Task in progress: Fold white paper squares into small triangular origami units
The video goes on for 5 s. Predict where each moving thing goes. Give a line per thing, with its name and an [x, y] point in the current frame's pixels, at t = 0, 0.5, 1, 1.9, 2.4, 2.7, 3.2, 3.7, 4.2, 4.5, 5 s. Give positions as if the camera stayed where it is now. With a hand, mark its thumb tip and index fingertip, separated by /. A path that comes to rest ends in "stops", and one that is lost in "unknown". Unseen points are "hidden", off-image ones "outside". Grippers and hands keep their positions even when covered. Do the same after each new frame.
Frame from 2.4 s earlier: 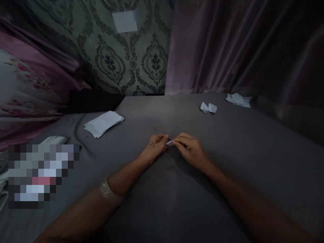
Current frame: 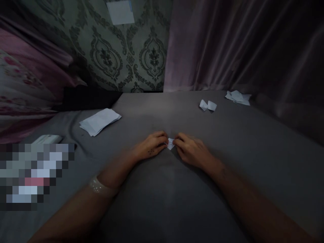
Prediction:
small folded white paper origami unit: [171, 143] [171, 139] [174, 141] [172, 139] [168, 136] [168, 139] [167, 140] [162, 140] [170, 136] [169, 132] [171, 142]
left hand: [167, 146]/[169, 146] [166, 142]/[165, 143] [170, 140]/[162, 139] [170, 136]/[162, 131] [172, 133]/[170, 139] [173, 137]/[169, 144] [165, 129]/[160, 141] [160, 124]/[157, 138] [171, 132]/[169, 133] [170, 132]/[170, 133] [168, 140]/[176, 138]
right hand: [177, 145]/[173, 145] [180, 142]/[177, 143] [177, 141]/[180, 143] [175, 141]/[177, 135] [173, 139]/[173, 138] [170, 143]/[169, 148] [165, 147]/[165, 151] [160, 147]/[160, 151] [172, 144]/[168, 144] [170, 140]/[167, 143] [174, 139]/[170, 143]

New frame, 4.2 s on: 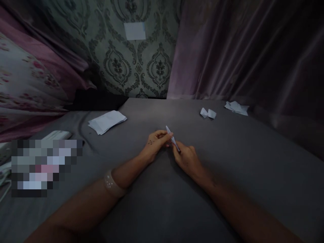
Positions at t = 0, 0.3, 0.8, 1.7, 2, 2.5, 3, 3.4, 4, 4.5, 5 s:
small folded white paper origami unit: [172, 138] [171, 134] [173, 144] [171, 146] [171, 147] [170, 148] [171, 149] [173, 147] [173, 148] [175, 149] [169, 137]
left hand: [174, 134]/[172, 136] [173, 134]/[172, 136] [170, 141]/[178, 140] [170, 145]/[169, 149] [169, 148]/[168, 151] [170, 148]/[167, 147] [169, 149]/[171, 146] [170, 146]/[173, 145] [172, 146]/[174, 147] [172, 144]/[172, 142] [165, 135]/[164, 133]
right hand: [174, 145]/[170, 146] [172, 142]/[169, 145] [175, 141]/[172, 145] [173, 145]/[173, 152] [173, 147]/[173, 153] [170, 143]/[169, 141] [171, 140]/[168, 142] [173, 139]/[169, 140] [171, 138]/[170, 141] [170, 139]/[169, 138] [172, 142]/[171, 139]

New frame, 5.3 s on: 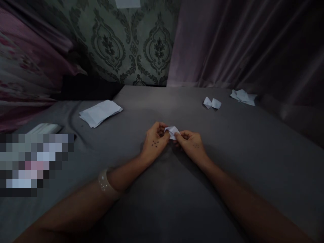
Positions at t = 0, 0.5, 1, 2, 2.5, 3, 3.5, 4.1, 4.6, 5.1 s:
small folded white paper origami unit: [172, 132] [170, 135] [171, 138] [171, 135] [169, 135] [170, 134] [168, 132] [169, 132] [171, 130] [200, 102]
left hand: [169, 132]/[168, 128] [167, 133]/[168, 130] [169, 135]/[172, 137] [171, 138]/[171, 131] [169, 138]/[170, 132] [170, 137]/[170, 134] [168, 134]/[169, 133] [168, 131]/[167, 128] [167, 123]/[166, 124] [166, 127]/[165, 127]
right hand: [175, 133]/[174, 138] [175, 136]/[173, 139] [174, 136]/[171, 137] [177, 138]/[173, 137] [177, 138]/[175, 131] [173, 139]/[171, 137] [173, 140]/[171, 139] [174, 143]/[170, 143] [177, 137]/[174, 137] [203, 108]/[201, 108]

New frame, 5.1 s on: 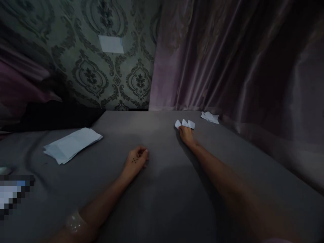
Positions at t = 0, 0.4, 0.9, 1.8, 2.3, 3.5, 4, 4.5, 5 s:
white paper square: hidden hidden hidden [73, 139] [75, 141] [164, 160] [158, 166] stops
left hand: [149, 151]/[148, 152] [149, 151]/[148, 152] [149, 151]/[148, 152] [98, 138]/[87, 131] [100, 135]/[92, 136] [153, 163]/[152, 162] [142, 175]/[154, 168] [151, 172]/[150, 175] [149, 164]/[144, 173]
right hand: [181, 129]/[179, 129] [178, 129]/[179, 127] [184, 129]/[184, 125] [164, 160]/[162, 158] [165, 160]/[162, 160] [173, 158]/[170, 156] [170, 179]/[158, 170] [167, 172]/[163, 175] [166, 163]/[171, 172]

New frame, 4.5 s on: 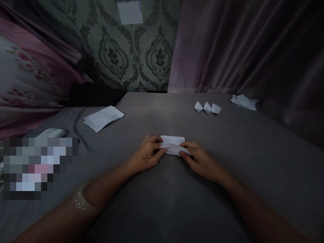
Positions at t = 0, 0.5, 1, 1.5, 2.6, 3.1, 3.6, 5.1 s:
left hand: [166, 150]/[165, 154] [164, 143]/[160, 151] [167, 147]/[171, 143] [159, 151]/[165, 143] [167, 154]/[176, 151] [169, 149]/[176, 148] [166, 154]/[170, 155] [165, 144]/[161, 151]
right hand: [181, 153]/[177, 155] [182, 145]/[186, 154] [181, 149]/[173, 145] [184, 147]/[177, 142] [180, 151]/[177, 152] [184, 149]/[174, 141] [182, 155]/[174, 153] [177, 144]/[180, 152]

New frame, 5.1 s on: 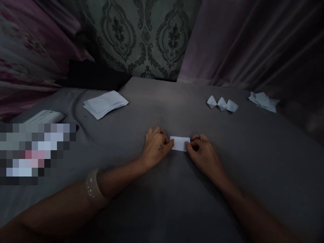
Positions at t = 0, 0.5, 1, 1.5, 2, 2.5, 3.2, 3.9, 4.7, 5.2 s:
white paper square: [180, 144] [180, 144] [178, 144] [179, 145] [180, 145] [182, 143] [171, 131] [166, 138] [165, 136] [165, 135]
left hand: [173, 140]/[168, 148] [173, 141]/[168, 145] [166, 149]/[176, 150] [161, 155]/[173, 154] [162, 151]/[170, 151] [174, 144]/[172, 144] [165, 132]/[168, 128] [161, 150]/[166, 151] [163, 143]/[162, 146] [164, 144]/[161, 146]
right hand: [187, 142]/[190, 152] [187, 143]/[191, 151] [188, 151]/[179, 149] [174, 164]/[171, 148] [184, 160]/[184, 155] [188, 150]/[190, 141] [182, 146]/[173, 145] [176, 151]/[171, 148] [174, 139]/[176, 144] [173, 138]/[175, 143]

